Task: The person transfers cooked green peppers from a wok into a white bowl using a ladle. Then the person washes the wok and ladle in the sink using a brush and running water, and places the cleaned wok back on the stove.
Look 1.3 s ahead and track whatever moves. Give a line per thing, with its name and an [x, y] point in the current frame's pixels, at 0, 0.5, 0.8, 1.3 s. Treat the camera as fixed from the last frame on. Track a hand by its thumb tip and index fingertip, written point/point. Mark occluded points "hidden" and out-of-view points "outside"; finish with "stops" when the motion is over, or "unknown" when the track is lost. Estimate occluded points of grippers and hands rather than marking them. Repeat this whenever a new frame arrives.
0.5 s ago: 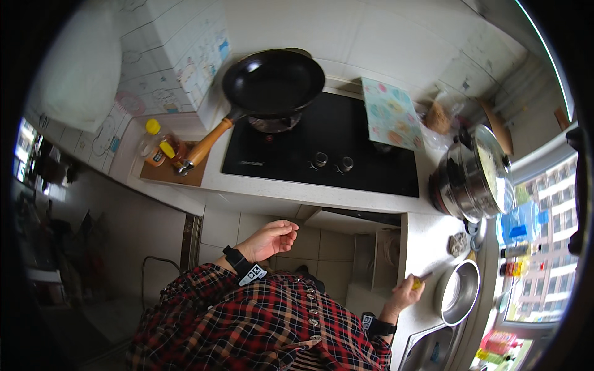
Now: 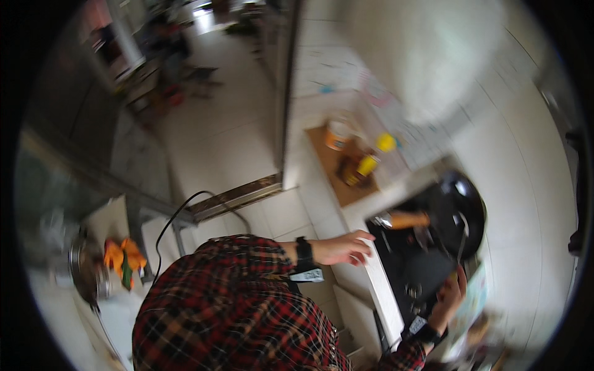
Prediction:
metal ladle with yellow handle: [460, 249] [440, 232] [437, 226] [437, 226]
black wok with wooden handle: [457, 215] [452, 214] [452, 206] [442, 210]
left hand: [368, 250]/[373, 240] [377, 230]/[383, 214] [371, 229]/[378, 211] [341, 293]/[346, 289]
right hand: [450, 280]/[460, 267] [436, 245]/[444, 236] [424, 263]/[438, 252] [360, 361]/[362, 355]

